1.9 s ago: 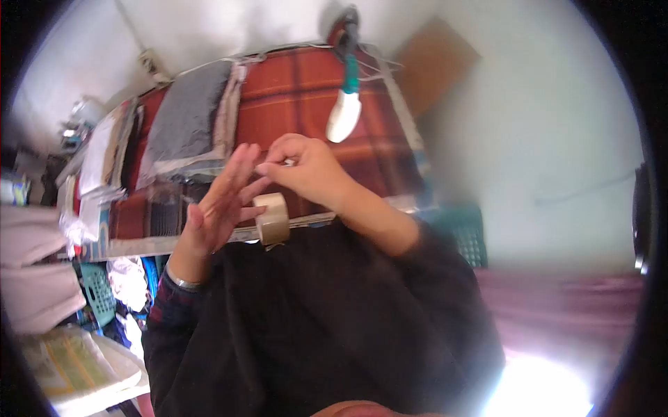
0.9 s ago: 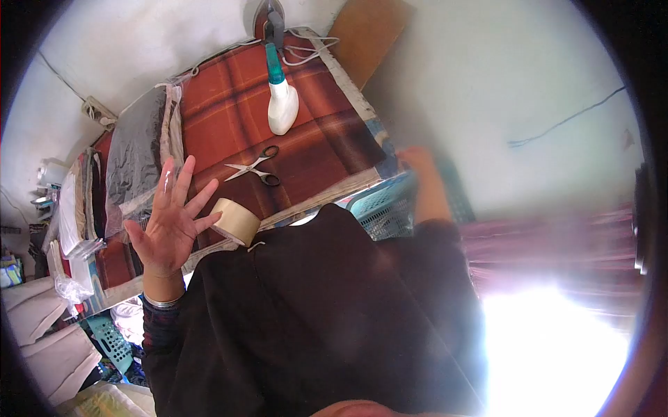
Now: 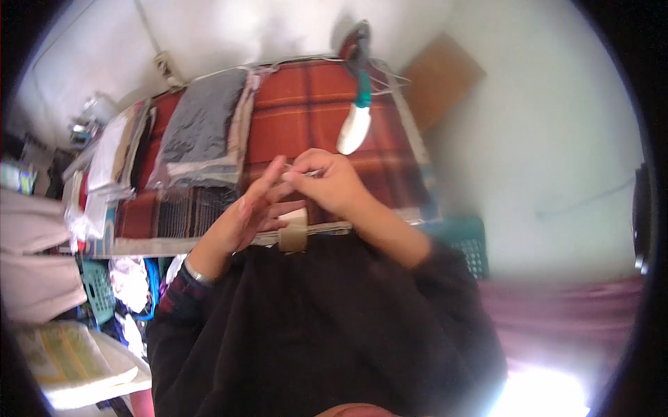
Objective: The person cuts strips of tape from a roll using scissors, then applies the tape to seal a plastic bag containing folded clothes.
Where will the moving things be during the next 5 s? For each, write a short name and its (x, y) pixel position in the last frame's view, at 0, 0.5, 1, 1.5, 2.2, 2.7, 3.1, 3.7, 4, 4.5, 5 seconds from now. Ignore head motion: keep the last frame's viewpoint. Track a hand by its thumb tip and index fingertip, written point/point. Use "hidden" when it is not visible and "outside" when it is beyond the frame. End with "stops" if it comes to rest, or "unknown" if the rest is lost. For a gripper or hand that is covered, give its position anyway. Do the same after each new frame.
roll of clear packing tape: (292, 228) (286, 221) (289, 216) (221, 224) (115, 289) (109, 284) (105, 283) (141, 276) (142, 278) (141, 276) (118, 287)
left hand: (240, 200)/(291, 164) (230, 174)/(256, 159) (234, 171)/(259, 185) (161, 194)/(187, 166) (67, 291)/(78, 246) (92, 282)/(95, 254) (84, 276)/(94, 259) (81, 262)/(99, 245) (67, 282)/(90, 253) (65, 292)/(88, 258) (65, 284)/(101, 248)
right hand: (288, 177)/(290, 176) (437, 180)/(440, 183) (432, 194)/(445, 191) (245, 206)/(237, 177) (125, 259)/(125, 254) (95, 266)/(94, 260) (93, 264)/(94, 250) (134, 282)/(145, 274) (136, 287)/(147, 277) (137, 285)/(146, 278) (202, 217)/(211, 211)

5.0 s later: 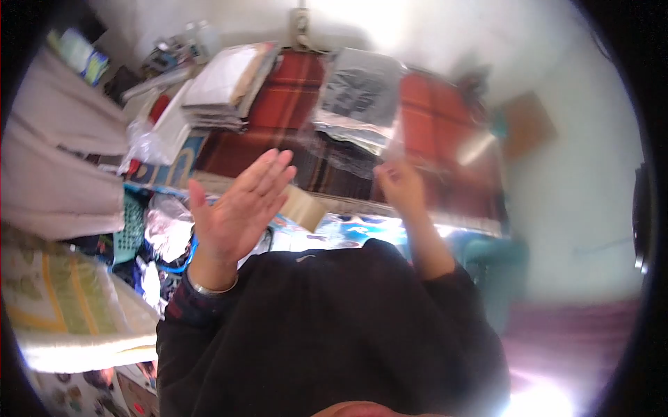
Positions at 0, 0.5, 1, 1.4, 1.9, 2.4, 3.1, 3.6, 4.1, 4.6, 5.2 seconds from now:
roll of clear packing tape: (303, 208) (374, 199) (450, 160) (478, 163) (493, 171) (490, 173) (506, 175) (518, 177) (522, 166) (547, 175) (530, 169)
black-handled scissors: (444, 173) (444, 173) (451, 185) (508, 160) (500, 155) (491, 155) (489, 163) (485, 164) (500, 169) (487, 171) (479, 174)
left hand: (179, 179)/(275, 153) (272, 114)/(364, 141) (406, 70)/(458, 121) (448, 76)/(484, 128) (475, 88)/(491, 141) (469, 93)/(490, 134) unknown
right hand: (377, 172)/(383, 170) (446, 183)/(450, 171) (460, 201)/(462, 190) (525, 185)/(530, 163) (522, 172)/(526, 148) (516, 172)/(519, 150) (515, 176)/(519, 156) (514, 176)/(517, 158) (523, 186)/(523, 159) (518, 180)/(521, 158) (512, 181)/(514, 160)

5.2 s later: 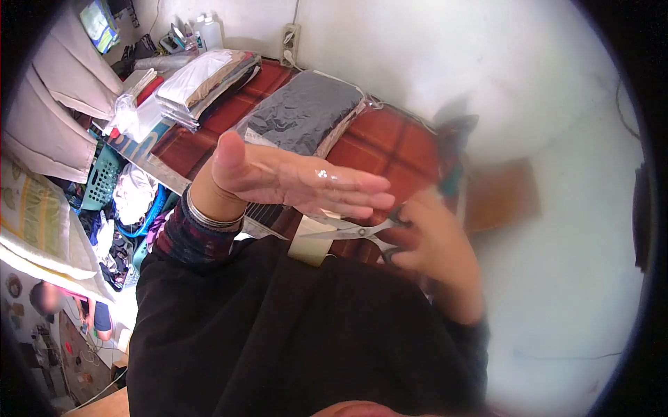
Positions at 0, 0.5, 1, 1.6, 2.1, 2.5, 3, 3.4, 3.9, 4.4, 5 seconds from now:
roll of clear packing tape: (312, 241) (338, 212) (361, 238) (364, 232) (373, 240) (381, 247) (386, 255) (384, 252) (382, 249) (382, 248) (364, 226)
left hand: (201, 130)/(371, 185) (255, 98)/(355, 121) (287, 125)/(378, 148) (303, 135)/(370, 149) unknown
right hand: (395, 253)/(406, 225) (375, 243)/(384, 227) (372, 195)/(365, 190) (460, 248)/(457, 250) (449, 280)/(451, 285) (449, 245)/(458, 236) (400, 227)/(399, 226) (455, 266)/(456, 270) (460, 270)/(471, 276) (395, 208)/(389, 204) (459, 255)/(460, 259)

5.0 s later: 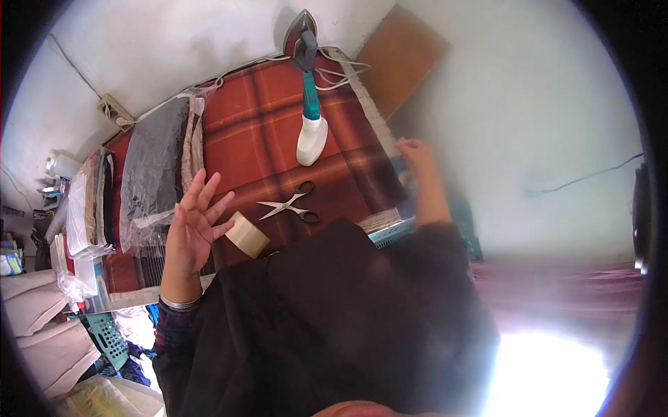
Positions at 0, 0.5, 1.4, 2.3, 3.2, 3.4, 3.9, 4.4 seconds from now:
roll of clear packing tape: (246, 235) (240, 230) (238, 251) (230, 257) (233, 238) (235, 236) (236, 234) (200, 272)
black-handled scissors: (288, 205) (288, 205) hidden hidden hidden hidden hidden (274, 216)
left hand: (177, 201)/(205, 171) (165, 198)/(199, 163) (182, 251)/(189, 204) (166, 241)/(195, 212) (104, 268)/(148, 208) (100, 276)/(145, 211) unknown
right hand: (396, 145)/(401, 147) (405, 149)/(422, 147) (223, 217)/(222, 216) (225, 221)/(220, 207) (230, 252)/(238, 237) (231, 251)/(240, 237) (232, 246)/(238, 233) (294, 214)/(296, 192)

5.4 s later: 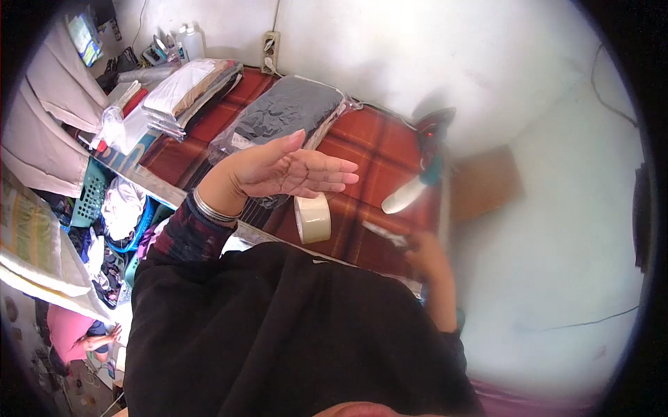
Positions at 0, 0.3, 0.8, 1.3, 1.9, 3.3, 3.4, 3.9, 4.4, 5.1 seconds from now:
roll of clear packing tape: (312, 218) (317, 221) (309, 233) (307, 221) (315, 238) (324, 245) (323, 244) (332, 230) (333, 214) (340, 210)
black-handled scissors: (395, 239) (401, 221) (370, 215) (392, 220) (370, 218) (369, 229) (368, 225) (350, 221) (376, 224) (375, 228)
left hand: (300, 124)/(351, 169) (307, 131)/(361, 184) (297, 147)/(356, 203) (275, 122)/(354, 176) (233, 133)/(365, 187) (193, 160)/(380, 213) (195, 160)/(377, 213) (203, 143)/(365, 192) (265, 103)/(347, 132) (287, 107)/(347, 104)
right hand: (406, 257)/(410, 245) (425, 256)/(440, 226) (406, 242)/(415, 211) (420, 245)/(431, 215) (405, 239)/(415, 213) (404, 246)/(410, 215) (406, 246)/(412, 219) (385, 242)/(391, 212) (386, 249)/(399, 227) (355, 225)/(344, 209)

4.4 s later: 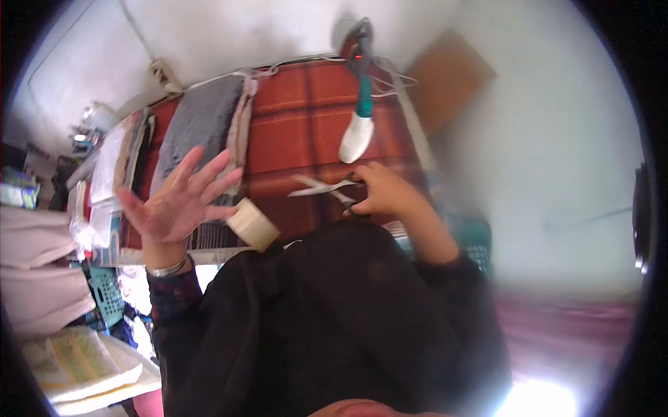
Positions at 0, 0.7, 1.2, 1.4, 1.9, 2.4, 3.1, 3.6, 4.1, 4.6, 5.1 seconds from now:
roll of clear packing tape: (253, 225) (283, 198) (392, 179) (391, 171) stops
strip of clear tape: hidden hidden hidden hidden hidden hidden hidden hidden hidden (231, 204) (162, 227)
left hand: (115, 189)/(206, 143) (126, 182)/(196, 111) (165, 180)/(216, 136) (180, 178)/(246, 134) (317, 235)/(329, 158) (282, 195)/(282, 137) (334, 177)/(358, 137) (306, 168)/(309, 127) (273, 186)/(292, 145) (227, 236)/(232, 178) (152, 229)/(161, 194)
right hand: (353, 212)/(358, 178) (292, 216)/(279, 201) (386, 186)/(390, 176) (382, 181)/(387, 166) (341, 193)/(344, 192) (426, 153)/(433, 155) (355, 165)/(353, 160) (427, 138)/(429, 143) (430, 126)/(438, 120) (238, 209)/(239, 205) (157, 231)/(159, 227)

